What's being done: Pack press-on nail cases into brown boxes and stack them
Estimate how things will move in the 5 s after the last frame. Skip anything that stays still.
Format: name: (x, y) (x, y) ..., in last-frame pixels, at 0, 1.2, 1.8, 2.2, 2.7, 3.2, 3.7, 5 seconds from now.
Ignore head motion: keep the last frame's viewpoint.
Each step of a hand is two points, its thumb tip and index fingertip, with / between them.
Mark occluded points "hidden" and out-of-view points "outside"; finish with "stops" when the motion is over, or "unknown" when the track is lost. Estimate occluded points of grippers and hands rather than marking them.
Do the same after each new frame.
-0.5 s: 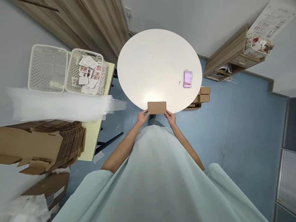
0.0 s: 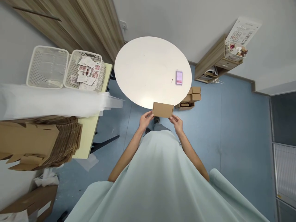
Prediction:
small brown cardboard box: (163, 110) (208, 109) (209, 97) (199, 93) (189, 95) stops
left hand: (154, 113)/(153, 111) (205, 112)/(196, 111) (203, 100)/(198, 101) (194, 98)/(192, 98) (186, 101)/(184, 100) (186, 102)/(184, 100) (195, 101)/(193, 101) (214, 103)/(208, 103)
right hand: (170, 116)/(171, 115) (215, 113)/(211, 115) (214, 102)/(211, 104) (205, 98)/(202, 99) (194, 98)/(192, 99) (190, 101)/(188, 101) (199, 101)/(196, 101) (218, 98)/(210, 98)

